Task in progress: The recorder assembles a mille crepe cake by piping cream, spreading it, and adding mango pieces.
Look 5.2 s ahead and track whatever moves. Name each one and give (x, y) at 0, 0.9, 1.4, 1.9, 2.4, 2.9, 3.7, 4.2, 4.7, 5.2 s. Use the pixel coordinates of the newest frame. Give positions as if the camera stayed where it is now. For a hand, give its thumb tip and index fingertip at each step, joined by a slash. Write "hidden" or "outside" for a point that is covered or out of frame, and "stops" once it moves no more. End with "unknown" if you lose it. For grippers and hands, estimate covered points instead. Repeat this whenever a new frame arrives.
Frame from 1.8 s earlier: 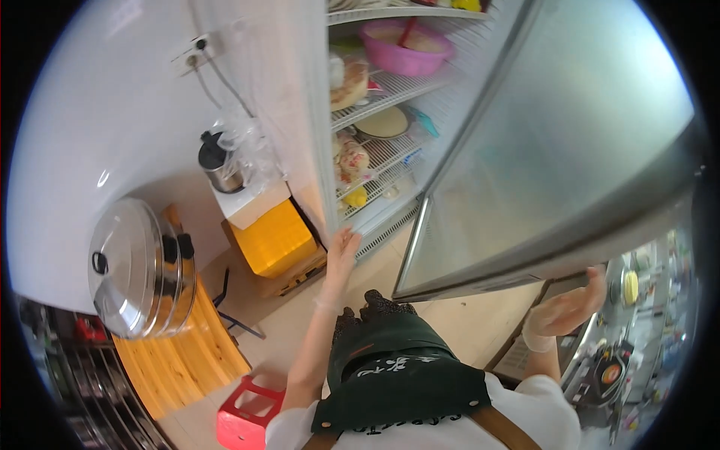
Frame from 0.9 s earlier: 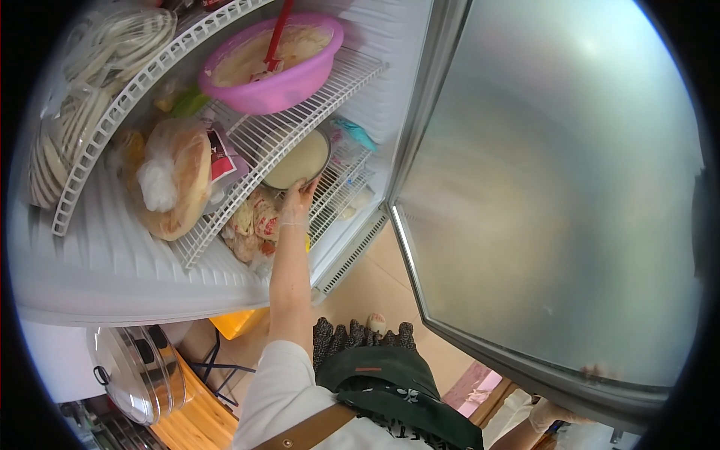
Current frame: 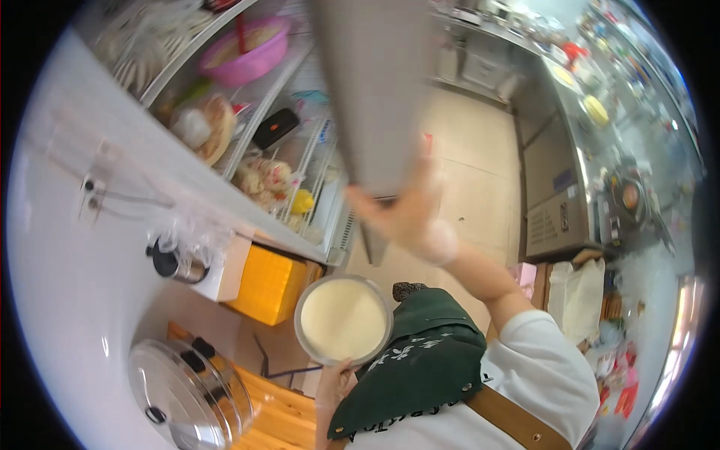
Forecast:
frosted glass refrigerator door: (374, 101) (447, 62) stops
round metal pan of cream-colored filling: (343, 321) (453, 148) (511, 88) (542, 89) (556, 95) (555, 98) (561, 91) stops
left hand: (350, 361)/(347, 348) (439, 177)/(434, 174) (488, 101)/(488, 105) (529, 90)/(528, 94) (545, 92)/(544, 97) (544, 90)/(538, 93) (554, 93)/(562, 95) stops
right hand: (352, 191)/(418, 123) (498, 151)/(492, 157) (530, 101)/(520, 109) (562, 113)/(557, 120) (560, 107)/(556, 113) (555, 107)/(553, 109) (558, 97)/(567, 103) stops

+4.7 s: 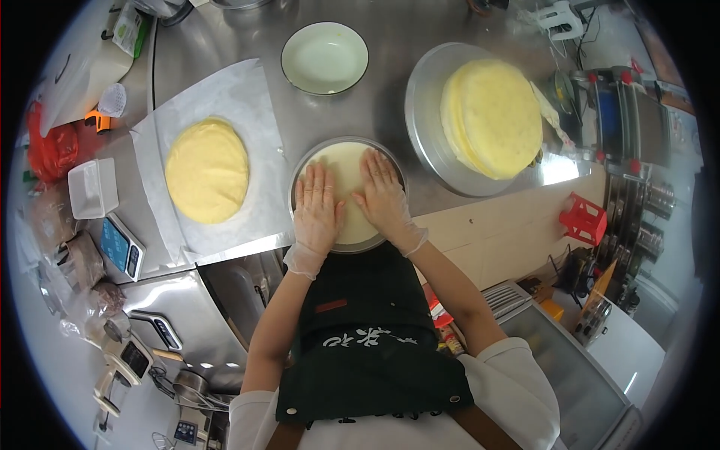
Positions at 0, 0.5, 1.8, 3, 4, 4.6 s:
left hand: (341, 203)/(329, 171) (339, 195)/(332, 164) (335, 188)/(337, 158) (302, 195)/(304, 161) (290, 192)/(288, 163) (302, 233)/(293, 210)
right hand: (354, 196)/(366, 158) (350, 195)/(356, 157) (344, 196)/(344, 158) (327, 208)/(317, 176) (328, 238)/(309, 214) (340, 245)/(316, 222)

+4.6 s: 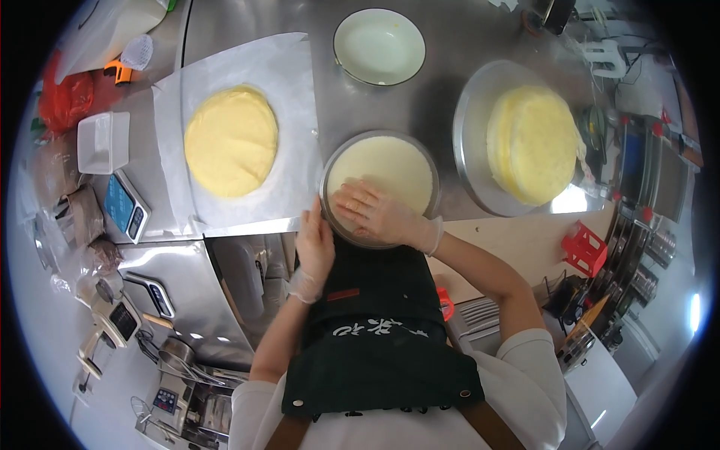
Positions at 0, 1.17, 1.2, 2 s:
left hand: (321, 219)/(317, 194) (317, 197)/(310, 175) (317, 196)/(311, 174) (332, 228)/(317, 205)
right hand: (357, 237)/(338, 210) (345, 221)/(326, 191) (347, 223)/(327, 194) (350, 218)/(331, 184)

